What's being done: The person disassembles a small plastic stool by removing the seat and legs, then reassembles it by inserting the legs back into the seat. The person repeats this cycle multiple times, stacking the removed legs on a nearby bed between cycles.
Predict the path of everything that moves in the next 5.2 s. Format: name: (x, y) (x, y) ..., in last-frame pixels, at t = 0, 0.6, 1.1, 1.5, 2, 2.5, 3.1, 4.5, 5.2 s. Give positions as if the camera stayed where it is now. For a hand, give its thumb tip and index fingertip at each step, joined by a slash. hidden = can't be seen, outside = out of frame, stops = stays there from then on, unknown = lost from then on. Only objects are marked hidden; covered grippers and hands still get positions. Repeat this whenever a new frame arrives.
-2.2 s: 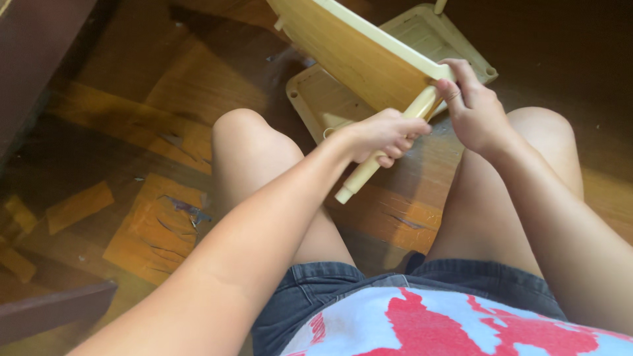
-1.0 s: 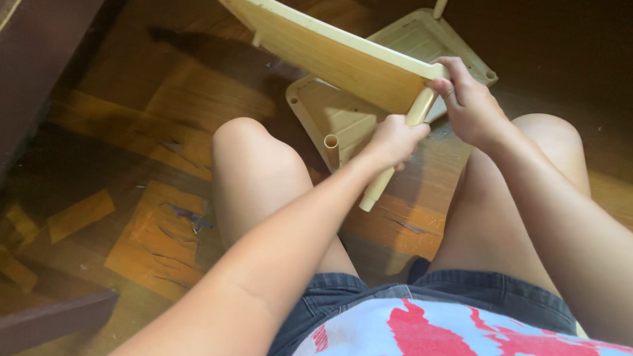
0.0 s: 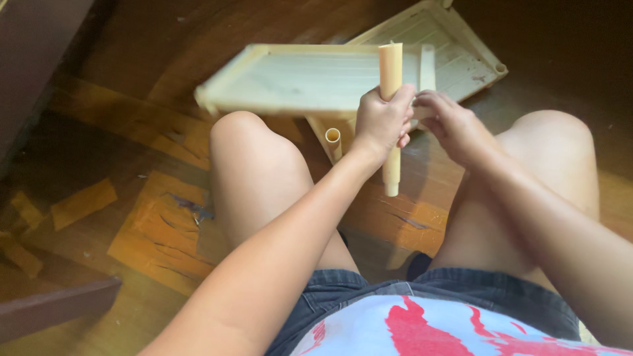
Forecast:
cream plastic tube leg: (392, 119) (376, 146) (428, 99) (472, 41) hidden hidden hidden hidden hidden
left hand: (411, 89)/(407, 104) (398, 118)/(393, 129) (424, 103)/(416, 135) (399, 72)/(406, 97) (484, 35)/(480, 74) unknown
right hand: (420, 121)/(416, 98) (407, 129)/(401, 129) (489, 37)/(474, 46) (544, 36)/(522, 48) outside unknown

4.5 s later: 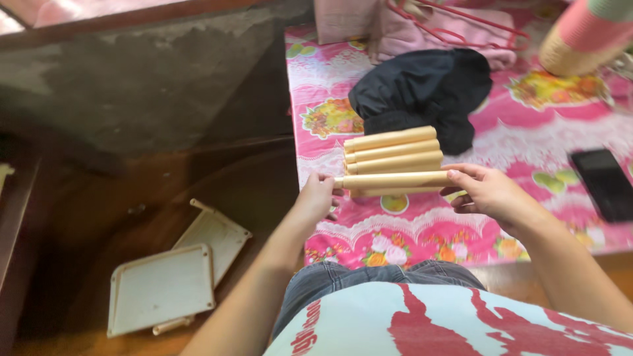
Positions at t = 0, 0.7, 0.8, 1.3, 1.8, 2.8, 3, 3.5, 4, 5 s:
cream plastic tube leg: (394, 180) (430, 95) (429, 95) (428, 96) (296, 151) (296, 151) (296, 151) hidden hidden hidden
left hand: (332, 178)/(333, 181) (375, 135)/(358, 137) (375, 132)/(362, 137) (374, 131)/(365, 139) (365, 136)/(338, 136) (164, 238)/(186, 221) (92, 294)/(122, 271) outside outside outside
right hand: (451, 174)/(442, 174) (456, 121)/(458, 122) (455, 122)/(455, 121) (453, 123)/(452, 119) (466, 116)/(462, 109) (257, 181)/(252, 185) (195, 226)/(189, 227) (46, 311)/(47, 317) outside (6, 253)/(11, 252)

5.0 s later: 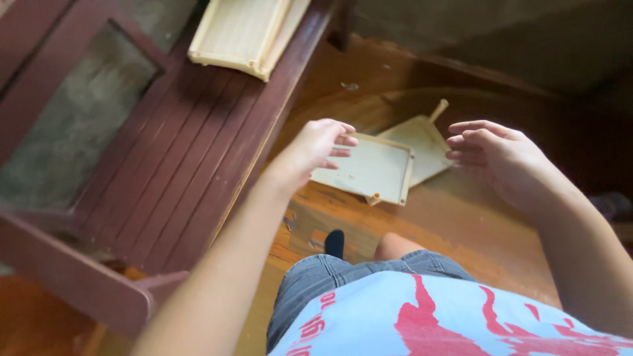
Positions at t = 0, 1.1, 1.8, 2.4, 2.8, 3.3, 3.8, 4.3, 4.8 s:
cream plastic tray seat: (366, 168) (366, 168) (356, 161) (361, 158) (367, 153) (373, 141) (388, 133) (381, 148) (328, 179)
left hand: (340, 129)/(353, 133) (338, 160)/(341, 162) (314, 167)/(308, 167) (312, 158)/(302, 163) (319, 148)/(309, 152) (319, 144)/(312, 143) (310, 145)/(301, 145) (283, 170)/(268, 172) (230, 211)/(224, 215)
right hand: (469, 136)/(452, 133) (405, 168)/(400, 169) (396, 189)/(401, 190) (408, 185)/(410, 187) (417, 178)/(417, 180) (423, 177)/(422, 180) (435, 183)/(433, 186) (439, 184)/(438, 185) (408, 190)/(407, 187)

